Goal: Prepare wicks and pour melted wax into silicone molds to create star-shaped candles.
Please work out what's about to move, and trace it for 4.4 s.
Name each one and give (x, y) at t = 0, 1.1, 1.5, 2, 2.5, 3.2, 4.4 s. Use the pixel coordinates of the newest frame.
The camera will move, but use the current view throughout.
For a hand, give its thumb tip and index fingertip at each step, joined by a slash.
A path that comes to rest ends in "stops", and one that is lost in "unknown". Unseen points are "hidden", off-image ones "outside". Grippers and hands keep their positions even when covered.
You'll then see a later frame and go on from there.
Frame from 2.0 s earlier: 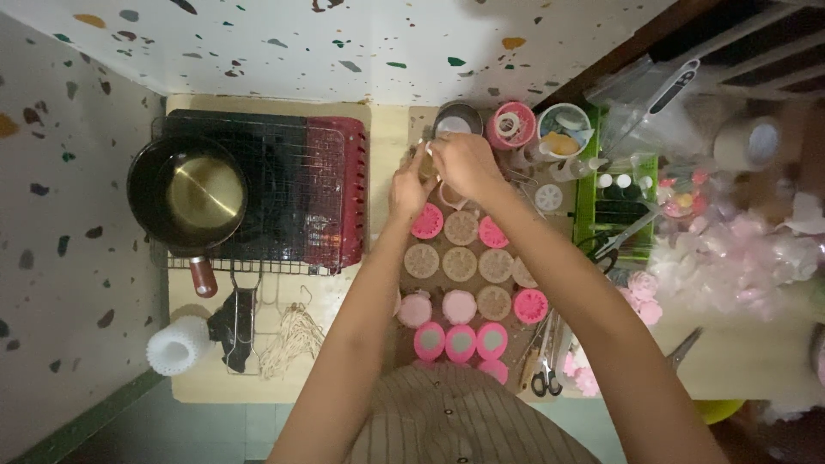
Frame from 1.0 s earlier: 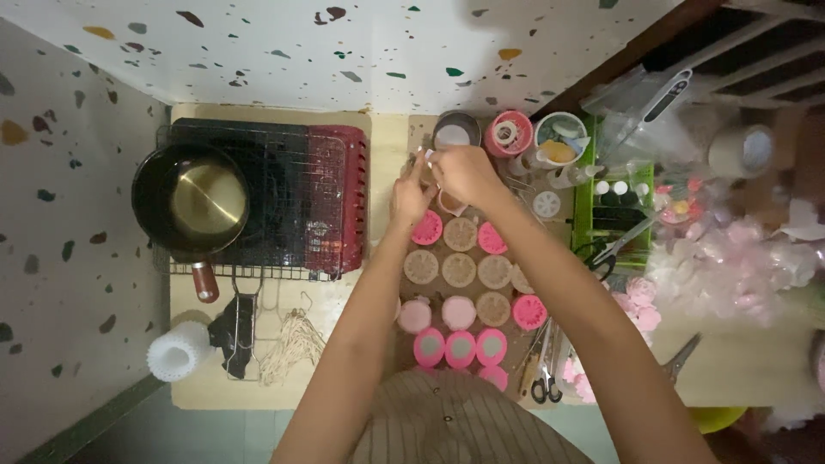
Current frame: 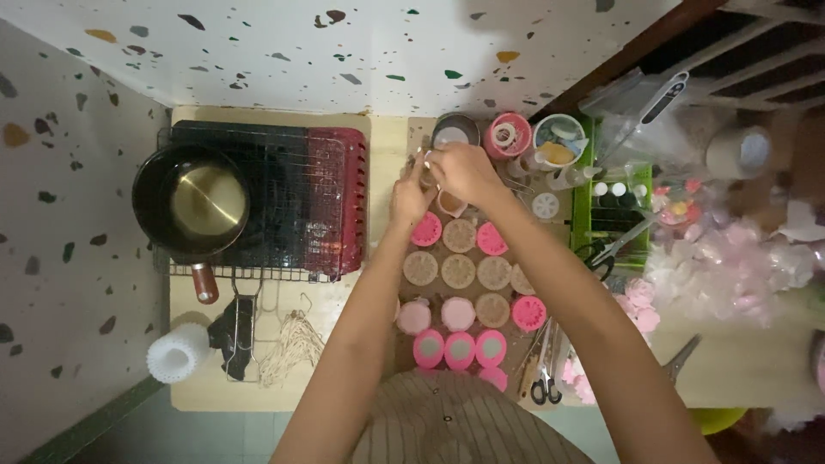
left hand: (436, 188)/(419, 148) (437, 189)/(419, 149) (436, 191)/(417, 148) (434, 191)/(420, 148) (435, 189)/(421, 148) (436, 188)/(419, 148) (436, 189)/(421, 168)

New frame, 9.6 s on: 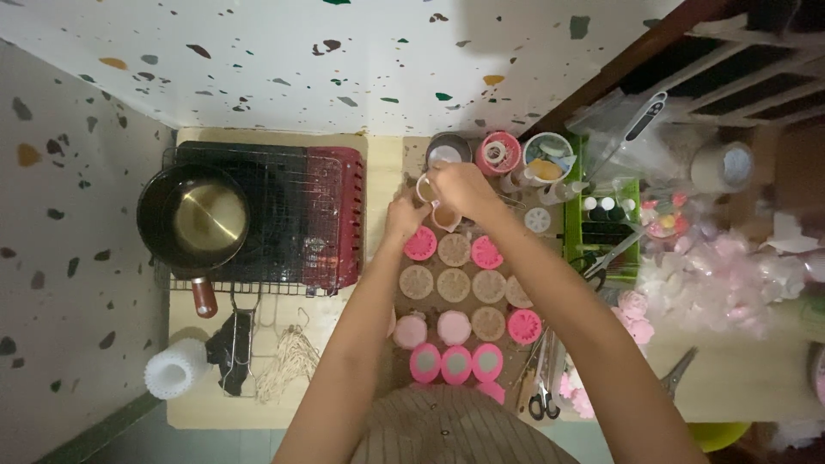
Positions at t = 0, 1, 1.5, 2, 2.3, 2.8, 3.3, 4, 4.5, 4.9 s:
small white-tipped stirring stick: (428, 180) (482, 200) (452, 214) stops
left hand: (434, 204)/(422, 189) (426, 208)/(422, 193) (434, 215)/(432, 207) stops
right hand: (435, 186)/(437, 181) (491, 206)/(489, 196) (457, 221)/(453, 211) (450, 214)/(447, 212) (452, 212)/(452, 208) (452, 210)/(453, 208) (454, 215)/(456, 213) (453, 215)/(455, 212) (452, 216)/(442, 212) (452, 215)/(447, 210)

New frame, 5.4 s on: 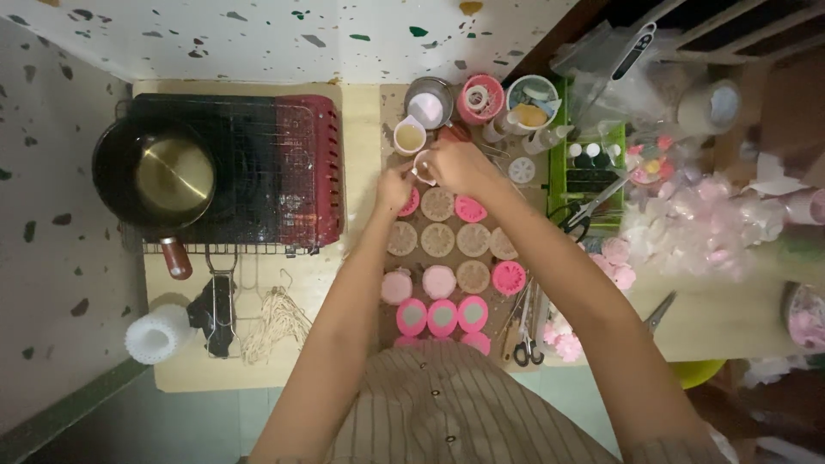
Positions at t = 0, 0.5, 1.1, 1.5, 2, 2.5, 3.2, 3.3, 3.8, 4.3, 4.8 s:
small white-tipped stirring stick: (425, 165) (421, 166) (425, 163) (426, 157) (424, 158) (424, 155) (424, 158) (426, 166) (439, 178) (410, 139) (400, 132)
left hand: (411, 173)/(415, 161) (413, 172)/(415, 162) (412, 171)/(413, 161) (412, 171)/(412, 161) (411, 172)/(412, 163) (413, 174)/(415, 160) (416, 174)/(416, 163) (416, 173)/(416, 162) (385, 166)/(386, 159) (394, 150)/(392, 135) (396, 151)/(393, 134)
right hand: (430, 170)/(427, 166) (428, 170)/(428, 169) (428, 165)/(432, 164) (428, 159)/(429, 158) (428, 158)/(424, 155) (426, 157)/(429, 155) (429, 161)/(429, 158) (430, 170)/(421, 167) (453, 206)/(447, 189) (417, 140)/(416, 136) (405, 130)/(403, 124)

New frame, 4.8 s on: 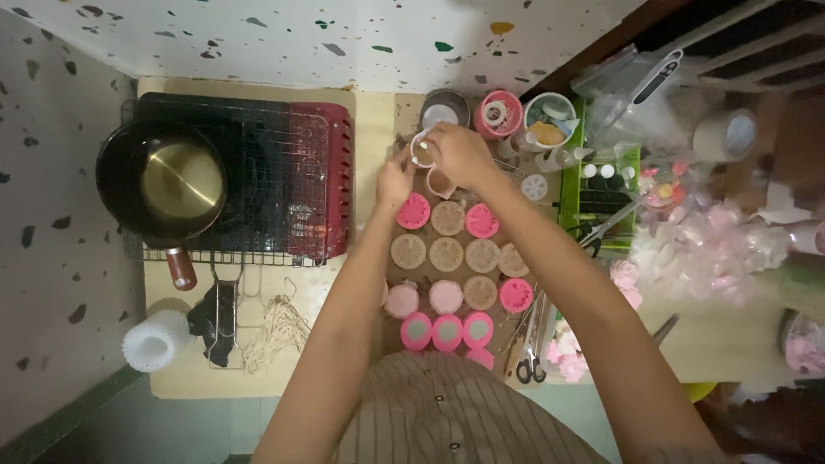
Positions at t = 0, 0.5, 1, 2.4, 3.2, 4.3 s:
right hand: (429, 145)/(427, 138) (426, 144)/(429, 143) (425, 145)/(427, 143) (428, 146)/(431, 146) (437, 152)/(440, 149) (432, 140)/(438, 139)

